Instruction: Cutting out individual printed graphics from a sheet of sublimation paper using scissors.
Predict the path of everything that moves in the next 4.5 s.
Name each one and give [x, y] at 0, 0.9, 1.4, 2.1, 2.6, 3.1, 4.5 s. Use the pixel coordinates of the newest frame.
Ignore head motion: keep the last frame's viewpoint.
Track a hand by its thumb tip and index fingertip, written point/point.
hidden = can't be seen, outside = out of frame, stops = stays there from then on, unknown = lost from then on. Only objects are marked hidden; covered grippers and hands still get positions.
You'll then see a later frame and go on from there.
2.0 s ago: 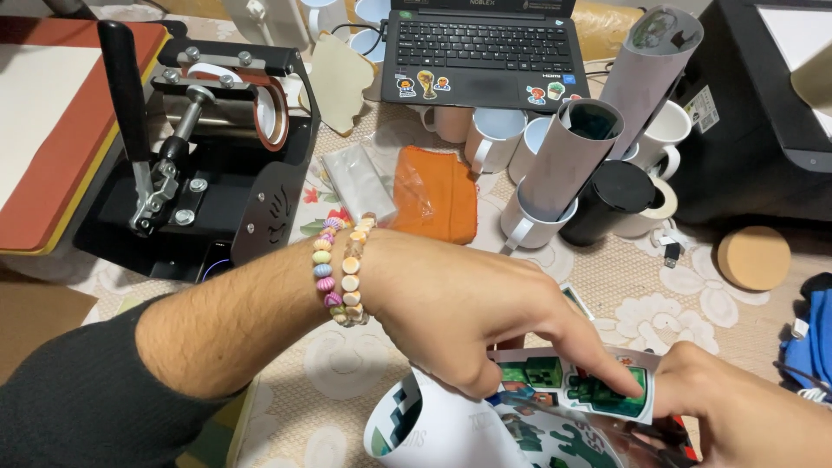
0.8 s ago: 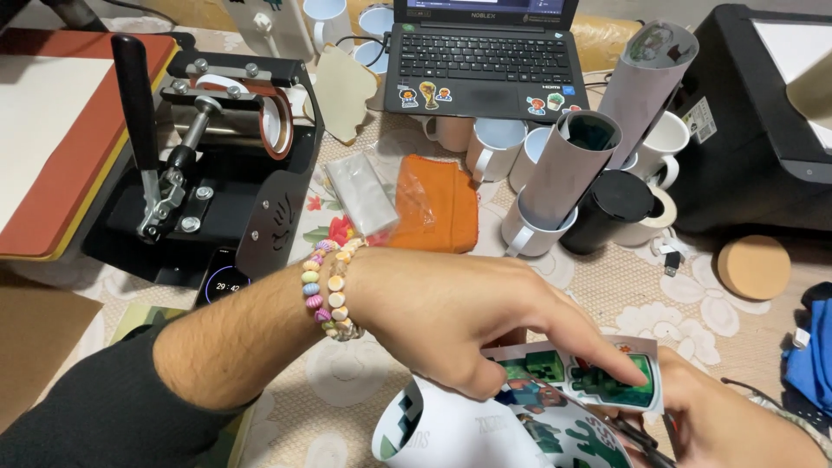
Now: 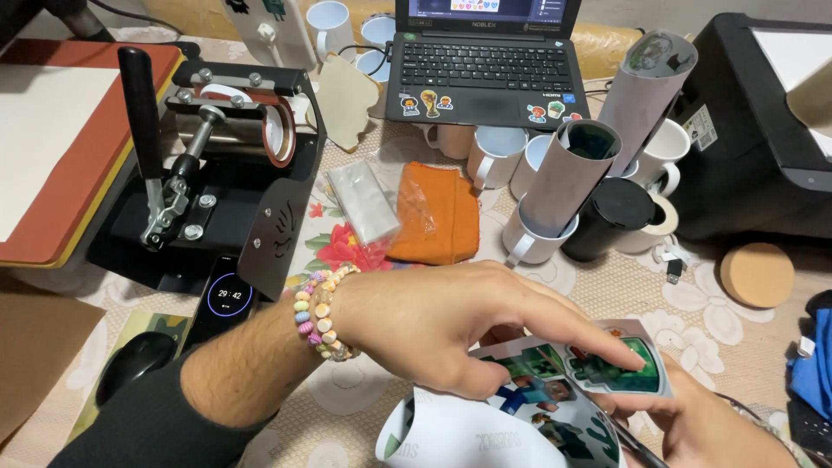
black-handled scissors: [624, 436] [639, 445] [642, 447] [640, 445] [639, 447] [636, 445] [605, 407]
curled printed sublimation sheet: [494, 419] [498, 419] [504, 410] [502, 401] [502, 403] [501, 405] [478, 404]
green creeper cutout: [618, 360] [622, 352] [614, 340] [601, 325] [595, 326] [592, 328] [580, 325]
left hand: [494, 371]/[632, 369] [505, 367]/[633, 353] [511, 364]/[623, 343] [507, 353]/[612, 321] [502, 353]/[605, 322] [504, 355]/[604, 323] [490, 345]/[575, 308]
right hand: [606, 453]/[572, 407] [584, 445]/[556, 409] [579, 443]/[559, 424] [559, 434]/[564, 426] [561, 427]/[568, 425] [565, 433]/[577, 427] [582, 420]/[601, 437]

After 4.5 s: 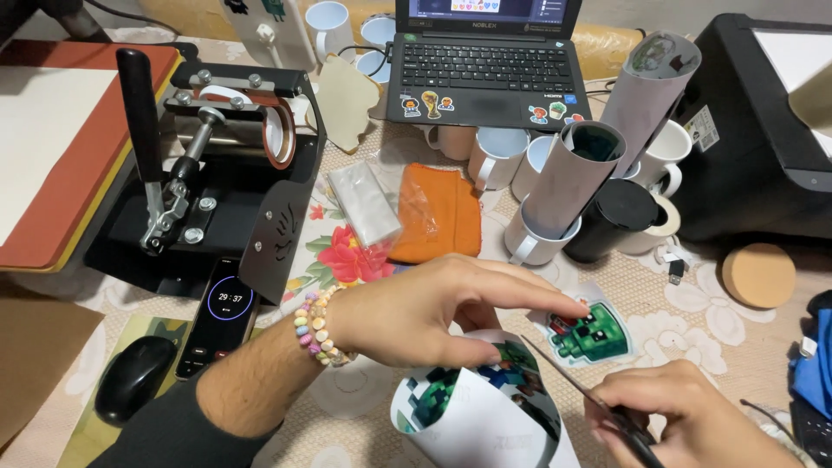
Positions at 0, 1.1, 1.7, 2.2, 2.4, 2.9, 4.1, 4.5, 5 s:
black-handled scissors: [608, 409] [618, 324] [526, 380] [566, 343] [559, 327] [562, 355] [521, 366] [546, 351] [495, 425]
curled printed sublimation sheet: [484, 409] [417, 439] [445, 352] [494, 372] [490, 338] [484, 293] [496, 289] [505, 257] [496, 253]
green creeper cutout: [588, 330] [567, 324] [551, 332] stops
left hand: [495, 349]/[581, 312] [425, 360]/[475, 295] [406, 309]/[428, 269] [397, 285]/[383, 243] outside [428, 354]/[418, 352] [414, 287]/[438, 261] [426, 310]/[420, 220] [397, 311]/[384, 256]
right hand: [586, 423]/[605, 439] [586, 330]/[600, 334] [471, 396]/[520, 390] [526, 356]/[550, 343] [516, 339]/[542, 320] [523, 343]/[560, 309] [484, 355]/[488, 312] [505, 367]/[512, 335] outside/[476, 457]

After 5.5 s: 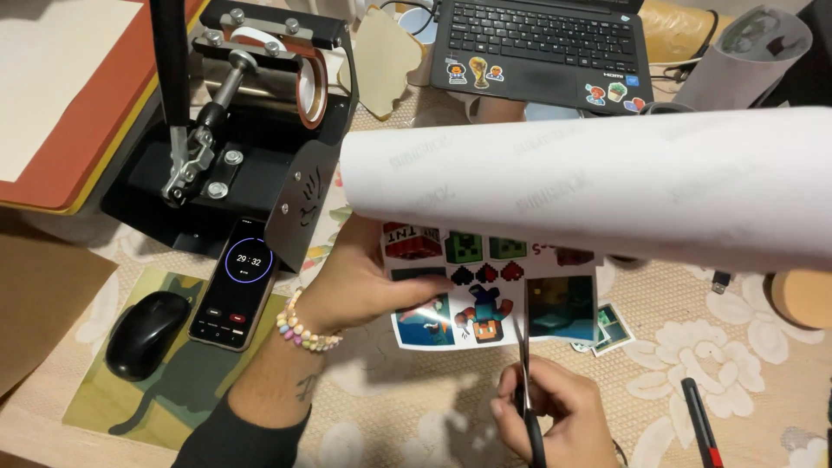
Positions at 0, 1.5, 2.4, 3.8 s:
black-handled scissors: [526, 387] [521, 377] [531, 402] [541, 422]
curled printed sublimation sheet: [559, 214] [561, 218] [573, 236] [581, 254]
left hand: [447, 282]/[421, 188] [446, 284]/[422, 187] [459, 301]/[456, 233] [465, 321]/[468, 248]
right hand: [493, 404]/[501, 400] [488, 392]/[498, 394] [498, 393]/[500, 387] [503, 392]/[508, 371]

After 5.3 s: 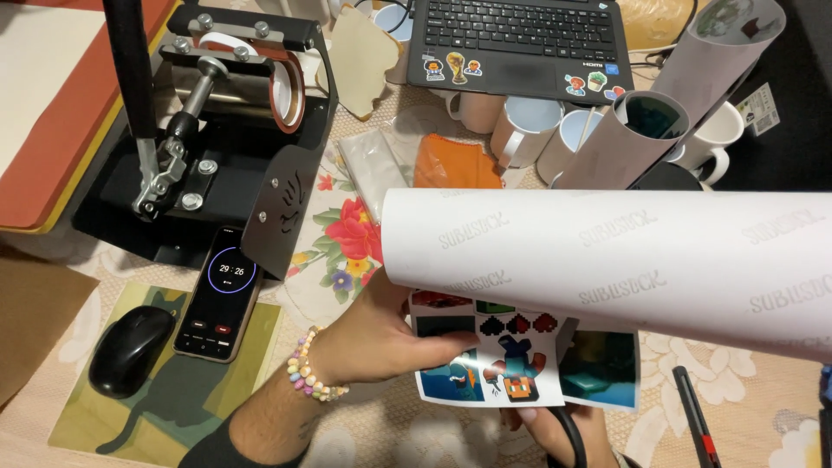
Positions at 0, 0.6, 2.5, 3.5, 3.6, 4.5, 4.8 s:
black-handled scissors: [567, 429] [571, 434] hidden [558, 456] [537, 450] [569, 447] [595, 458]
curled printed sublimation sheet: [578, 273] [585, 279] hidden [473, 446] [463, 463] [444, 451] [451, 418]
left hand: [469, 337]/[476, 279] [477, 345]/[480, 283] outside/[451, 363] [397, 465]/[384, 464] [419, 450]/[431, 446] [427, 398]/[448, 405] [440, 369]/[470, 347]

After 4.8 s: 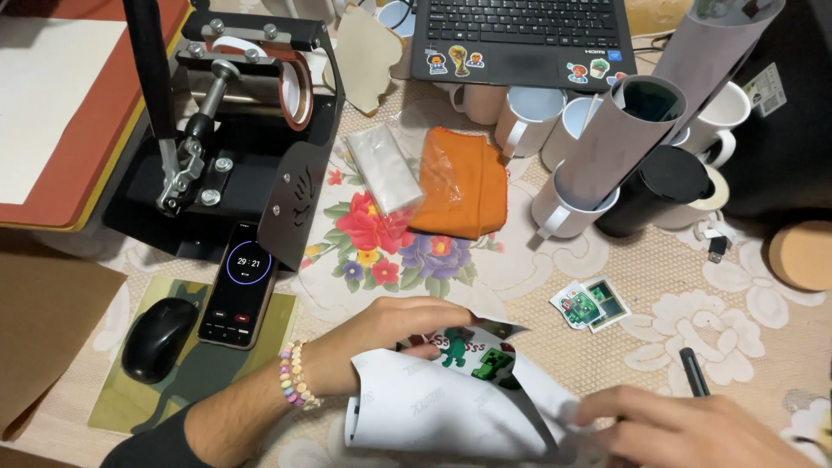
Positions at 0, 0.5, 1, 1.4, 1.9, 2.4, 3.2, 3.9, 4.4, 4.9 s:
black-handled scissors: [598, 436] [666, 358] [611, 425] [615, 438] [628, 439] [641, 440] [624, 436] [625, 437] [621, 432] [611, 404]
curled printed sublimation sheet: [455, 396] [460, 413] [481, 427] [516, 444] [561, 445] [571, 440] [561, 435] [548, 437] [533, 432] [466, 423]
blue-green square picture cutout: hidden [498, 332] [483, 357] [508, 390] [542, 387] [591, 388] [602, 391] [588, 403] [580, 383] [537, 339]
left hand: [444, 351]/[472, 330] [438, 359]/[488, 331] [408, 411]/[523, 355] [453, 424]/[552, 375] [468, 450]/[553, 409] [469, 454]/[554, 412] [463, 440]/[551, 396] [468, 441]/[543, 400] [475, 437]/[544, 397] [430, 395]/[517, 350]
right hand: outside/[598, 447] [625, 401]/[635, 393] [611, 458]/[624, 441] [629, 463]/[588, 443] [599, 446]/[606, 443] [604, 445]/[605, 442] [607, 443]/[615, 445] [605, 442]/[631, 448] [602, 437]/[625, 444] [607, 416]/[633, 424]

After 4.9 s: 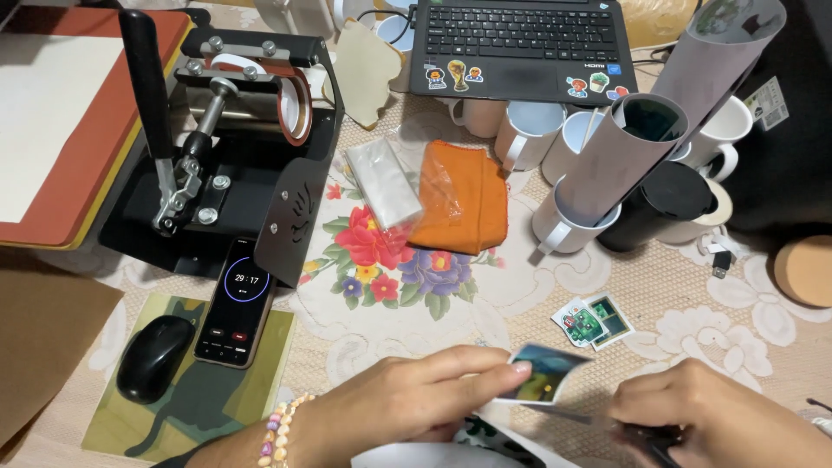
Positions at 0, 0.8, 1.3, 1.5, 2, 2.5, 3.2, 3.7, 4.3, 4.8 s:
black-handled scissors: [618, 426] [638, 313] [671, 352] [598, 458] [621, 380] [607, 360] [651, 334] [696, 348] [706, 333] [670, 376]
curled printed sublimation sheet: [468, 450] [469, 449] [447, 416] [440, 406] [444, 431] [458, 423] [459, 435] [450, 423] [450, 434] [409, 413]
blue-green square picture cutout: [542, 374] [577, 336] [592, 333] stops
left hand: [431, 418]/[520, 375] [438, 393]/[484, 333] [411, 371]/[436, 310] [406, 373]/[421, 319] [421, 382]/[423, 375] [475, 358]/[461, 369] [481, 386]/[521, 365] [487, 348]/[527, 346] [498, 368]/[561, 332] [461, 362]/[529, 310]
right hand: [614, 440]/[640, 448] [596, 330]/[614, 335] [605, 387]/[627, 370] outside/[579, 436] [566, 390]/[584, 388] [547, 367]/[574, 370] [567, 349]/[597, 351] [586, 343]/[627, 353] [605, 326]/[647, 338] [620, 423]/[618, 379]

